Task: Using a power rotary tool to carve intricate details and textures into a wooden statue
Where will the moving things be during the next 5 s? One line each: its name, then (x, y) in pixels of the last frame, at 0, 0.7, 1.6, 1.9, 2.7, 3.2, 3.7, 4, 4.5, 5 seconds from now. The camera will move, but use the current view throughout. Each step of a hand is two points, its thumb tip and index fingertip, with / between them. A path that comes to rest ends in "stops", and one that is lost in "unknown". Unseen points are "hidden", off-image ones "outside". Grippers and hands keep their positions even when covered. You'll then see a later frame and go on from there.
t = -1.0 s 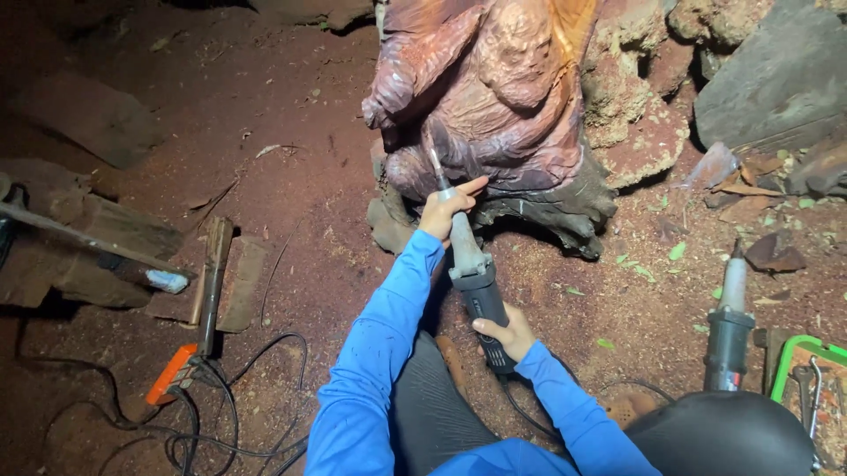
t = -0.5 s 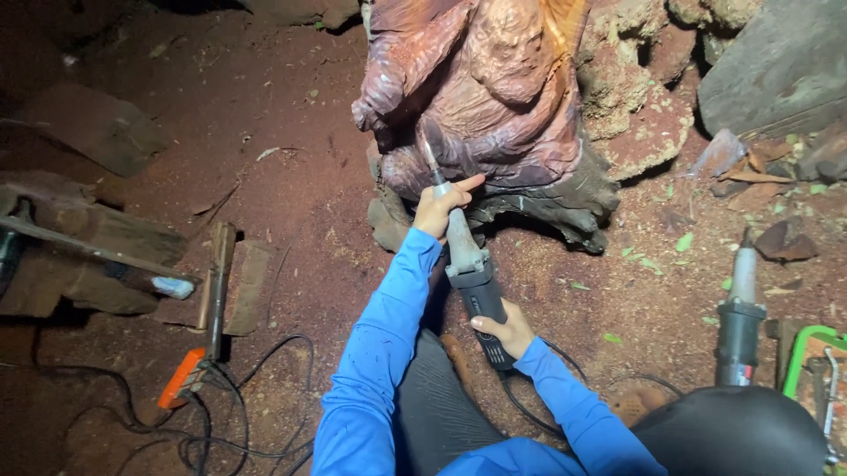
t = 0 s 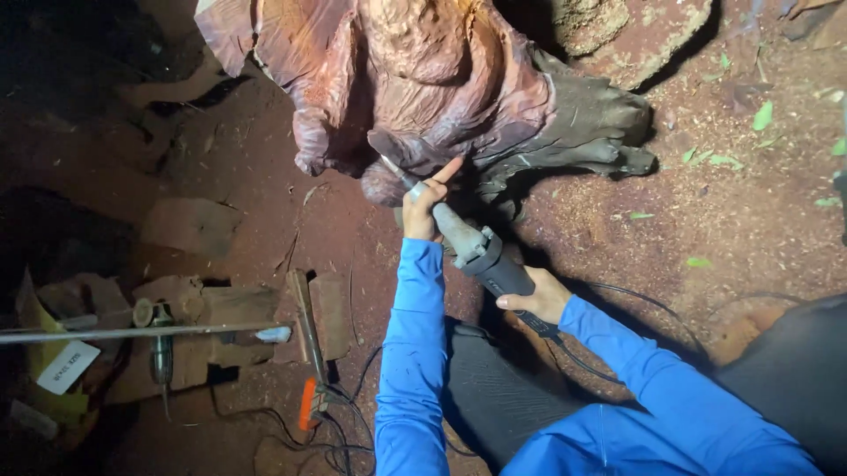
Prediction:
left hand: (439, 190)/(439, 201) (451, 184)/(453, 191) (441, 193)/(445, 198) (444, 192)/(448, 197) (448, 187)/(451, 168) (450, 184)/(451, 162) (448, 186)/(454, 169) (445, 187)/(452, 173) (446, 185)/(454, 183) (437, 198)/(445, 196)
right hand: (498, 299)/(509, 289) (508, 294)/(516, 288) (499, 298)/(506, 294) (501, 298)/(508, 293) (507, 292)/(512, 286) (510, 286)/(513, 280) (504, 285)/(507, 277) (500, 286)/(504, 278) (500, 285)/(504, 275) (496, 294)/(500, 284)

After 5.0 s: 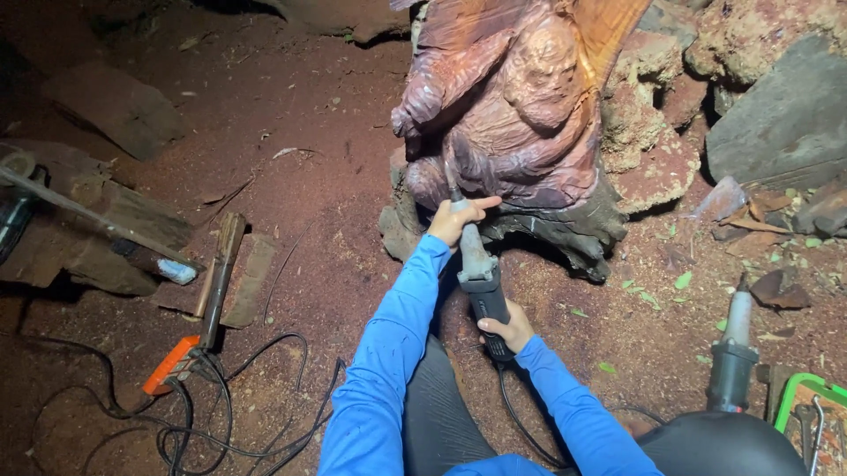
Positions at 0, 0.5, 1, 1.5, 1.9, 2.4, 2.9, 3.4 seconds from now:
left hand: (484, 214)/(492, 216) (488, 210)/(497, 204) (494, 214)/(501, 203) (492, 206)/(497, 194) (493, 206)/(499, 194) (491, 209)/(497, 196) (488, 208)/(494, 199) (492, 224)/(497, 211)

